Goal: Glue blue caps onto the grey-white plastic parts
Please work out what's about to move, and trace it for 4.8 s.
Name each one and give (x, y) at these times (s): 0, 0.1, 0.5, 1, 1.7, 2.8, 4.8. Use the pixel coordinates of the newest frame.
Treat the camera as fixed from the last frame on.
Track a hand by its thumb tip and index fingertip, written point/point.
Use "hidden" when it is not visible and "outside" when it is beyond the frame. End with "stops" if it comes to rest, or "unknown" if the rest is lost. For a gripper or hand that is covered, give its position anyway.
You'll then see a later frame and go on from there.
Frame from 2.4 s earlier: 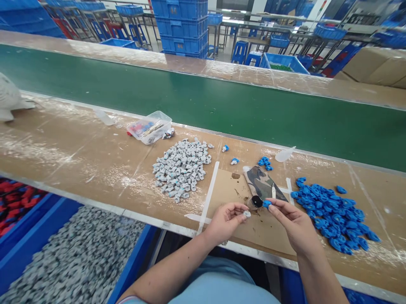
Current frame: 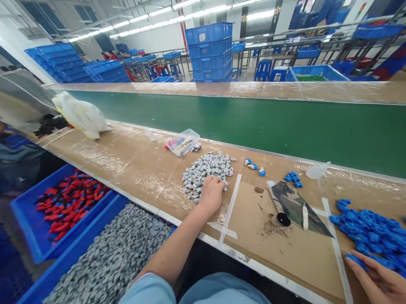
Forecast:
blue plastic cap: hidden hidden (298, 225) (292, 219) (279, 228) (258, 196) (256, 174)
grey-white plastic part: hidden hidden hidden (262, 225) (273, 229) (254, 197) (252, 172)
left hand: (222, 188)/(225, 189) (223, 190)/(226, 190) (227, 192)/(231, 195) (265, 230)/(262, 222) (279, 236)/(270, 223) (256, 198)/(254, 194) (222, 193)/(224, 193)

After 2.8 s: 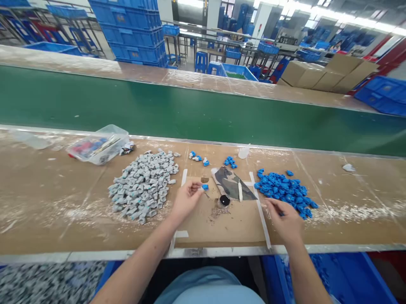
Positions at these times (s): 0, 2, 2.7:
blue plastic cap: (205, 187) (201, 166) (201, 166)
grey-white plastic part: (202, 189) (197, 165) (197, 165)
blue plastic cap: hidden (245, 200) (230, 200)
left hand: (204, 189)/(202, 186) (170, 195)/(172, 194) (214, 216)/(217, 210)
right hand: (266, 203)/(263, 202) (244, 204)/(242, 197) (235, 202)/(229, 198)

